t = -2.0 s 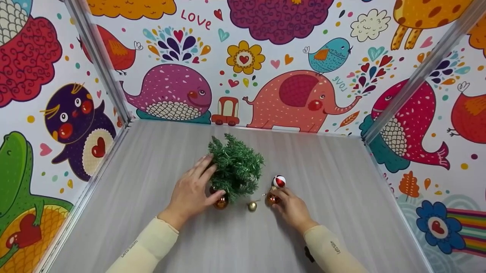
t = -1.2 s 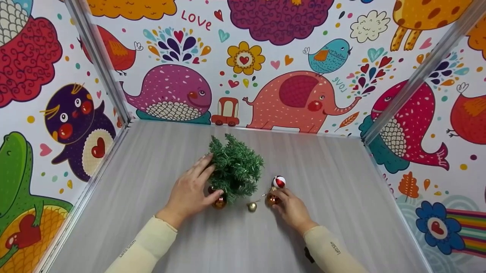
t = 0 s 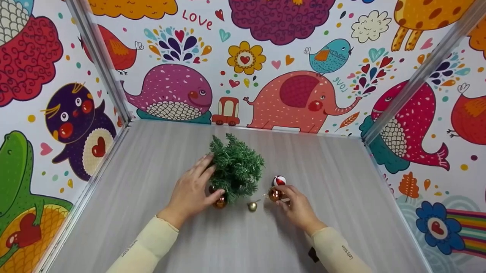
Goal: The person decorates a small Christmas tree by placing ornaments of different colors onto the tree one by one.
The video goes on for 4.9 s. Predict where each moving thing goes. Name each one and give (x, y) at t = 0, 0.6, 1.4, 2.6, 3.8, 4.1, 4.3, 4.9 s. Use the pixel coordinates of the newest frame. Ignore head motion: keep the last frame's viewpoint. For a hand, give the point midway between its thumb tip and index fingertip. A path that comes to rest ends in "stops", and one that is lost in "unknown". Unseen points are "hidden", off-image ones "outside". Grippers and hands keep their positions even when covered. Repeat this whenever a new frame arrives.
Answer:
shiny copper ball ornament: (275, 195) (274, 194) (266, 197) (260, 195) (255, 196) (252, 196) (251, 198) (250, 204)
right hand: (275, 198) (274, 198) (268, 201) (262, 200) (257, 200) (255, 200) (254, 201) (252, 207)

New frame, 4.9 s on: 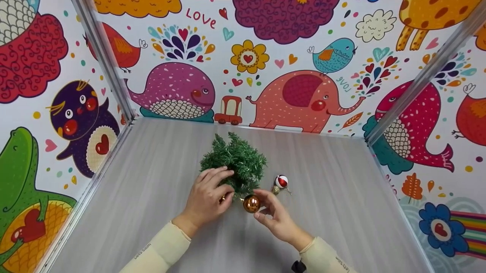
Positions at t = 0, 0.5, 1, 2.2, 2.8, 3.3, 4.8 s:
shiny copper ball ornament: (251, 203) (232, 212) (236, 210) (236, 211) (235, 214) (233, 214) (232, 206)
left hand: (231, 195) (234, 196) (234, 196) (236, 200) (228, 206) (224, 207) (225, 199)
right hand: (254, 205) (250, 210) (246, 206) (238, 207) (240, 212) (239, 211) (237, 204)

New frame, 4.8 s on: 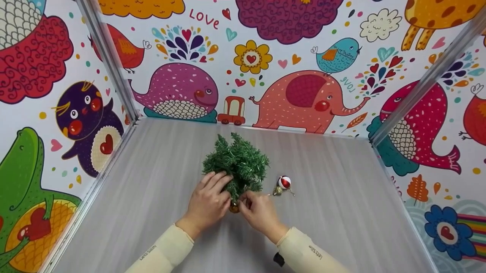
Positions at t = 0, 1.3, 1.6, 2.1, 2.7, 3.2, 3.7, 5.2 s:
shiny copper ball ornament: (235, 206) (232, 215) stops
left hand: (227, 200) (228, 202) (229, 196) (229, 188) (228, 189) (228, 190) (228, 191) (222, 191)
right hand: (239, 205) (243, 206) (250, 205) (275, 204) (290, 201) (277, 204) (259, 208) (258, 210)

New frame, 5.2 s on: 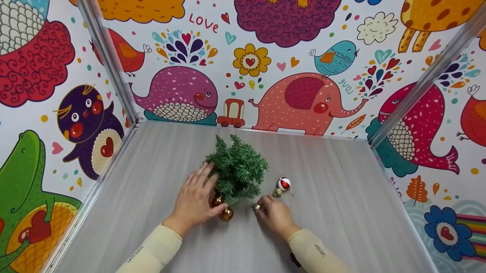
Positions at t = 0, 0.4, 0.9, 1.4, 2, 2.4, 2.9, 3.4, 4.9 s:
small gold ball ornament: (257, 207) (257, 207) (258, 207) (258, 207) (258, 207) (258, 207) (257, 207) (258, 207) (266, 200)
left hand: (222, 193) (219, 193) (215, 193) (212, 193) (210, 192) (210, 192) (210, 192) (210, 193) (214, 189)
right hand: (258, 211) (258, 211) (258, 211) (257, 211) (258, 211) (257, 211) (257, 211) (258, 211) (266, 204)

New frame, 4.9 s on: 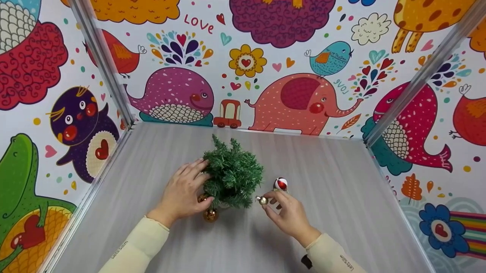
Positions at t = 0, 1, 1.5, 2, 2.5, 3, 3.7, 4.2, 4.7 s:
small gold ball ornament: (264, 201) (246, 201) (243, 201) (243, 202) (240, 205) (237, 206) (228, 204) (232, 206) (237, 210)
left hand: (211, 190) (220, 195) (233, 204) (230, 200) (228, 199) (228, 200) (228, 200) (230, 200) (234, 202)
right hand: (264, 205) (247, 205) (244, 205) (244, 206) (242, 209) (242, 209) (242, 203) (237, 203) (233, 206)

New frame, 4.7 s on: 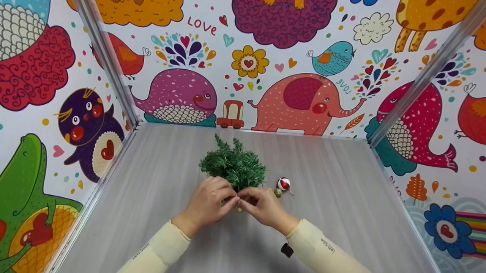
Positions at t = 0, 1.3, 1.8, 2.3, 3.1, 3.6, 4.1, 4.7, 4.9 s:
small gold ball ornament: (239, 209) (236, 194) (234, 189) (234, 192) stops
left hand: (236, 201) (228, 186) (228, 184) (228, 186) (223, 184) (217, 181) (217, 184) (217, 192) (216, 193)
right hand: (235, 205) (238, 189) (238, 187) (237, 189) (245, 189) (258, 193) (271, 200) (273, 203) (275, 203)

